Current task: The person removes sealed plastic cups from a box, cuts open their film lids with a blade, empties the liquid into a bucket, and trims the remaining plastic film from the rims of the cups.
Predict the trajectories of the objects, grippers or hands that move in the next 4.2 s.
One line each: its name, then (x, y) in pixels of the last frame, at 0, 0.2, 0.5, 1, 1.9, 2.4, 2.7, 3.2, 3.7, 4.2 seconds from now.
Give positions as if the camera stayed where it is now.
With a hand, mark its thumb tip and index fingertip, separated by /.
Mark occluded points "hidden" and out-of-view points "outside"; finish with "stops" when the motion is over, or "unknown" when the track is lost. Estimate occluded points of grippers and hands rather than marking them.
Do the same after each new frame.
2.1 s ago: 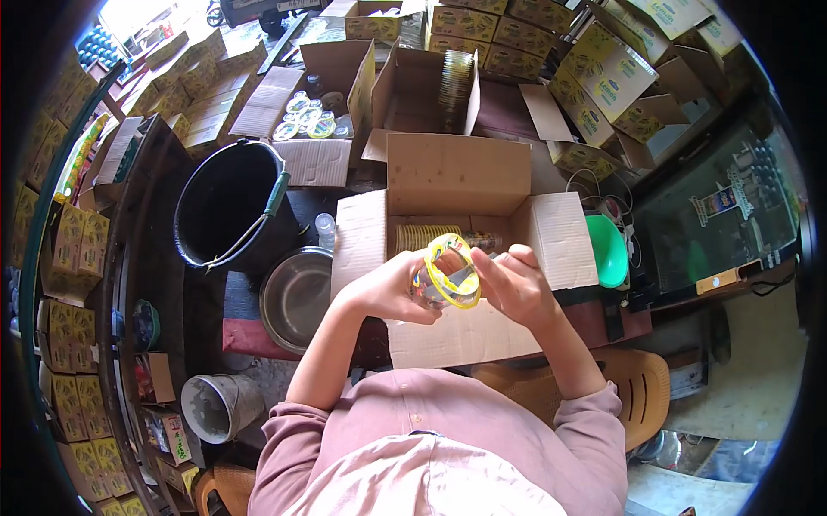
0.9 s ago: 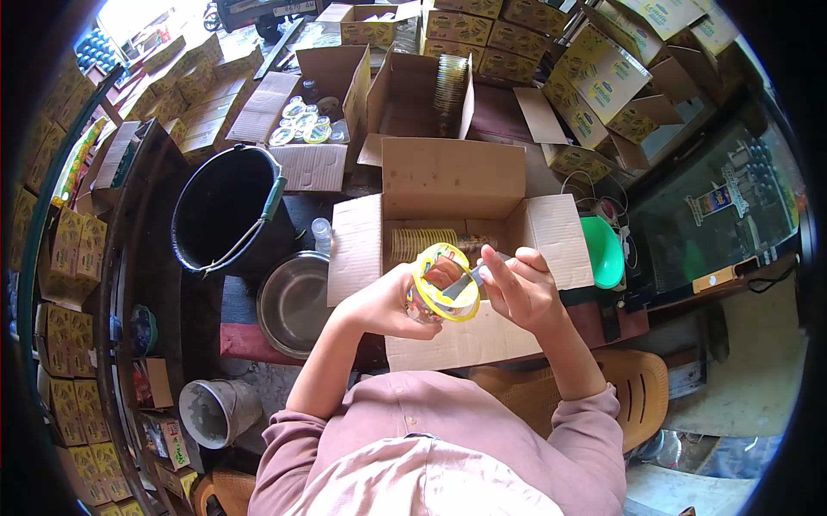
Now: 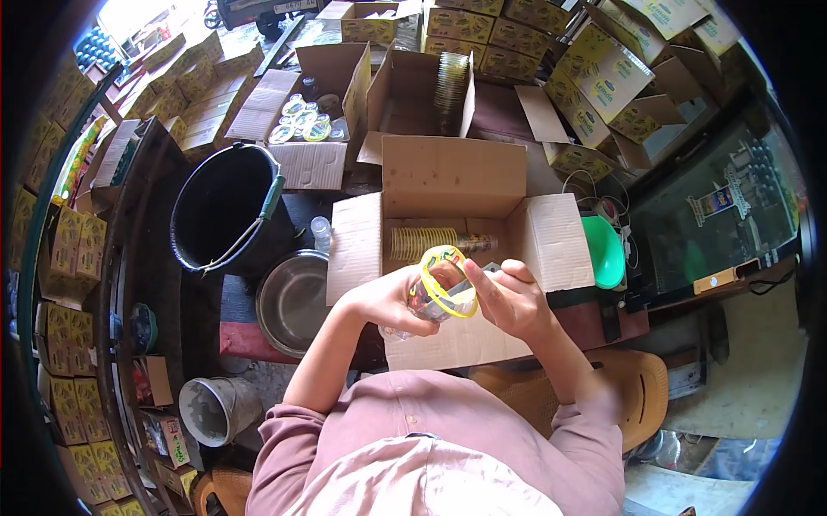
clear plastic cup with yellow rim: (437, 290) (435, 289) (436, 287) (439, 306) (436, 299) (431, 261) (430, 249) (403, 247) (419, 240) (436, 290)
flat metal blade: (463, 286) (460, 288) (457, 288) (463, 300) (491, 295) (515, 259) (446, 270) (542, 251) (515, 268) (498, 256)
yellow printed film lid: (446, 271) (444, 269) (445, 264) (442, 283) (436, 297) (447, 260) (441, 238) (469, 258) (465, 267) (422, 294)
left hand: (432, 331)/(452, 306) (429, 334)/(454, 307) (431, 334)/(461, 292) (432, 347)/(455, 308) (438, 335)/(447, 278) (426, 284)/(427, 235) (415, 273)/(425, 233) (398, 266)/(382, 222) (417, 264)/(400, 215) (438, 329)/(428, 265)
right hand: (474, 290)/(466, 262) (471, 292)/(459, 266) (475, 281)/(470, 250) (487, 285)/(486, 285) (513, 285)/(512, 286) (508, 287)/(518, 278) (453, 309)/(456, 293) (514, 300)/(526, 284) (493, 313)/(503, 304) (508, 266)/(509, 256)

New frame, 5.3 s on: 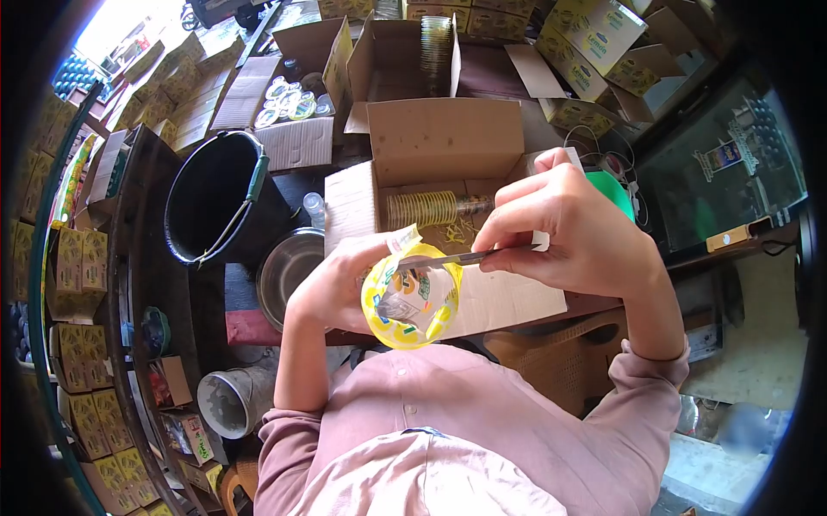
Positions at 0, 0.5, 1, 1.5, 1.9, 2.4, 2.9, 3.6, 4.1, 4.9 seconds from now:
clear plastic cup with yellow rim: (412, 297) (413, 294) (413, 292) (419, 294) (423, 285) (403, 219) (396, 237) (409, 261) (411, 273) (415, 283)
flat metal blade: (446, 259) (443, 259) (437, 260) (444, 264) (457, 256) (520, 193) (532, 190) (471, 228) (476, 239) (476, 242)
yellow printed film lid: (392, 284) (391, 278) (390, 276) (397, 278) (415, 271) (475, 207) hidden hidden hidden hidden
left hand: (399, 332)/(416, 255) (402, 317)/(415, 253) (401, 313)/(415, 250) (408, 310)/(419, 257) (412, 306)/(426, 243) (409, 261)/(404, 199) (413, 294)/(405, 208) (439, 296)/(393, 222) (438, 310)/(395, 233) (440, 318)/(410, 242)
right hand: (496, 268)/(499, 260) (490, 256)/(498, 255) (485, 256)/(488, 254) (505, 259)/(489, 260) (501, 250)/(493, 253) (539, 218)/(541, 218) (534, 215)/(536, 213) (460, 253)/(479, 248) (462, 265)/(483, 260) (463, 270)/(480, 265)

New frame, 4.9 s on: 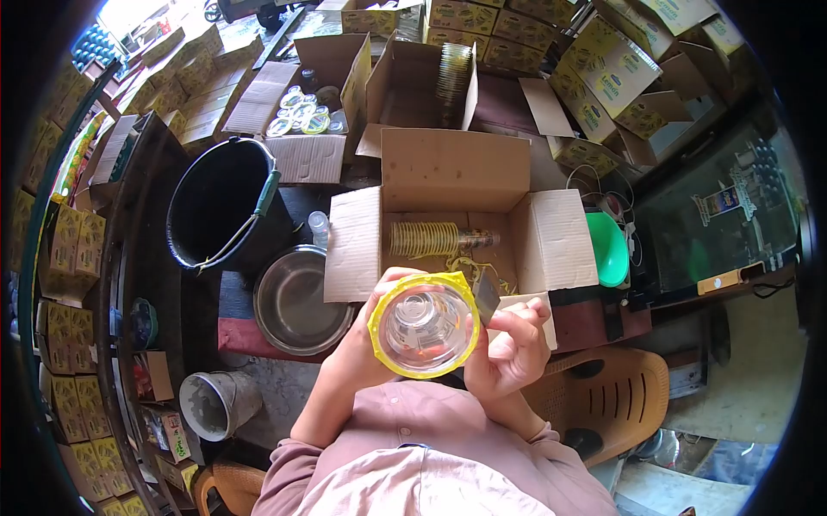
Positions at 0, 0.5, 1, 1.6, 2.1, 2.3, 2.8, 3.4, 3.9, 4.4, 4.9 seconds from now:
clear plastic cup with yellow rim: (424, 325) (423, 329) (428, 316) (431, 330) (433, 330) (432, 328) (427, 323) (432, 311) (436, 312) (438, 324) (436, 323)
left hand: (443, 357)/(424, 288) (442, 356)/(422, 290) (443, 356)/(418, 279) (444, 373)/(430, 296) (445, 377)/(428, 298) (444, 376)/(431, 298) (435, 367)/(430, 291) (450, 346)/(434, 283) (451, 346)/(441, 284) (448, 352)/(438, 297) (445, 351)/(439, 296)
right hand: (472, 318)/(489, 317) (471, 322)/(486, 322) (469, 316)/(486, 306) (468, 321)/(485, 310) (474, 322)/(488, 313) (474, 324)/(487, 312) (472, 324)/(487, 311) (478, 324)/(493, 318) (483, 326)/(496, 319) (490, 331)/(507, 324) (480, 336)/(502, 327)

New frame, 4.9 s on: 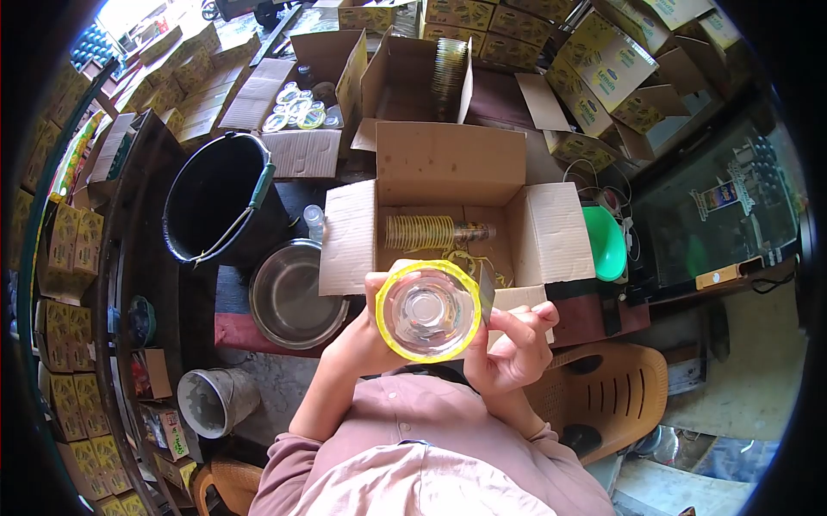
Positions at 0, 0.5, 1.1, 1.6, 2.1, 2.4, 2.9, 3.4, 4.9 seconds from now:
clear plastic cup with yellow rim: (428, 311) (435, 314) (427, 312) (413, 303) (416, 309) (419, 309) (424, 268) (425, 277) (418, 282)
flat metal blade: (487, 293) (487, 278) (476, 275) (484, 285) (473, 292) (478, 279) (474, 253) (475, 258) (473, 262)
left hand: (437, 341)/(430, 282) (439, 343)/(431, 277) (427, 350)/(431, 279) (424, 354)/(417, 266) (421, 352)/(419, 278) (423, 355)/(423, 276) (440, 308)/(417, 233) (444, 318)/(421, 240) (441, 330)/(427, 250)
right hand: (471, 323)/(494, 314) (475, 309)/(495, 300) (472, 301)/(484, 295) (469, 311)/(486, 310) (462, 318)/(475, 314) (466, 308)/(484, 301) (471, 284)/(483, 277) (474, 280)/(486, 277) (465, 286)/(478, 284)

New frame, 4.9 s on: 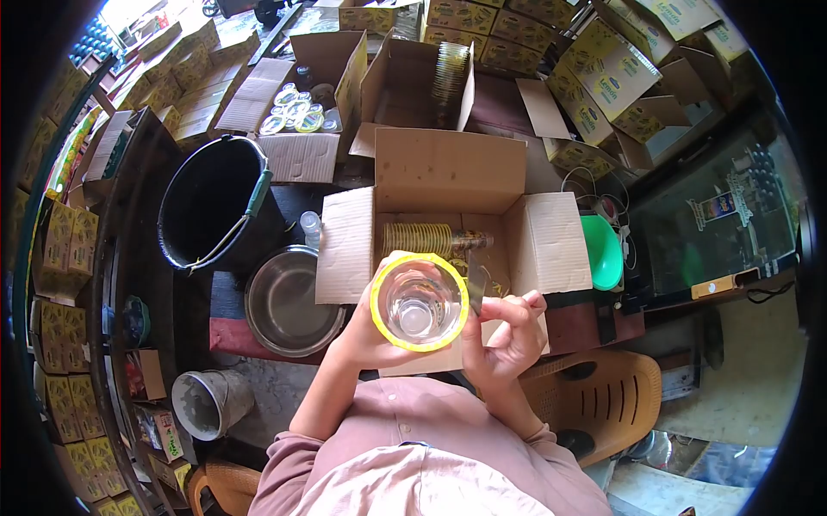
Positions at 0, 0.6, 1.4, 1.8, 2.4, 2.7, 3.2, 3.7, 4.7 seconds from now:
clear plastic cup with yellow rim: (419, 302) (423, 309) (425, 277) (428, 284) (435, 295) (426, 285) (432, 294) (428, 288) (420, 286)
flat metal blade: (476, 284) (474, 281) (472, 258) (476, 272) (486, 260) (481, 273) (484, 263) (480, 270) (470, 269)
left hand: (441, 349)/(428, 270) (437, 358)/(434, 279) (435, 318)/(427, 248) (447, 323)/(425, 252) (452, 334)/(442, 267) (446, 323)/(426, 255) (445, 332)/(433, 265) (444, 330)/(426, 254) (433, 327)/(421, 260)
right hand: (466, 307)/(480, 307) (470, 305)/(481, 301) (467, 291)/(479, 288) (469, 304)/(481, 299) (476, 296)/(491, 288) (471, 303)/(486, 299) (472, 294)/(485, 291) (471, 299)/(484, 297) (465, 298)/(475, 293)

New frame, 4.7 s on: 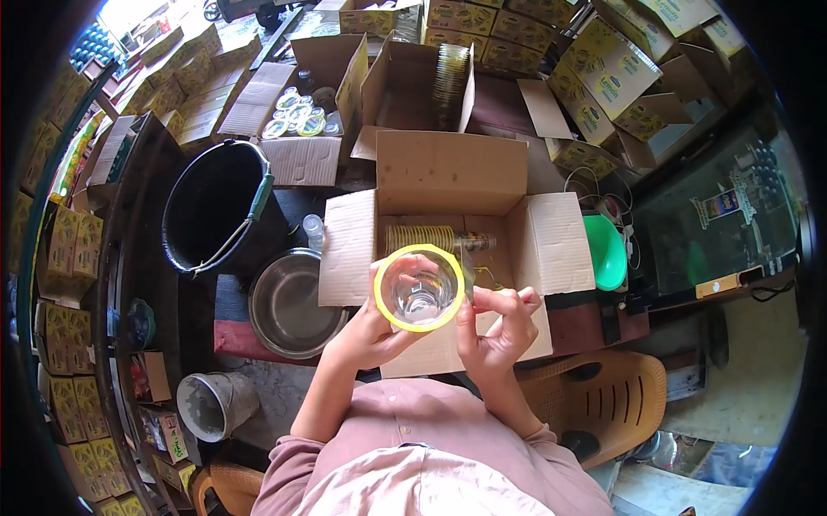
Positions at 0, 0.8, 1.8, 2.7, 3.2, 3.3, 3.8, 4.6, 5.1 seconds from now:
clear plastic cup with yellow rim: (419, 288) (420, 298) (418, 300) (427, 311) (423, 297) (422, 296) (427, 297) (428, 278) (431, 293)
flat metal blade: (468, 271) (469, 282) (475, 286) (476, 277) (479, 283) (475, 282) (477, 267) stops
left hand: (432, 329)/(420, 262) (436, 342)/(431, 272) (440, 343)/(430, 269) (443, 354)/(439, 280) (435, 337)/(431, 263) (434, 335)/(430, 264) (440, 341)/(427, 267) (444, 311)/(430, 251) (442, 326)/(429, 268)
right hand: (463, 300)/(473, 295) (467, 304)/(477, 303) (467, 312)/(480, 312) (469, 310)/(481, 304) (466, 312)/(481, 310) (468, 312)/(480, 310) (468, 301)/(481, 297) stops

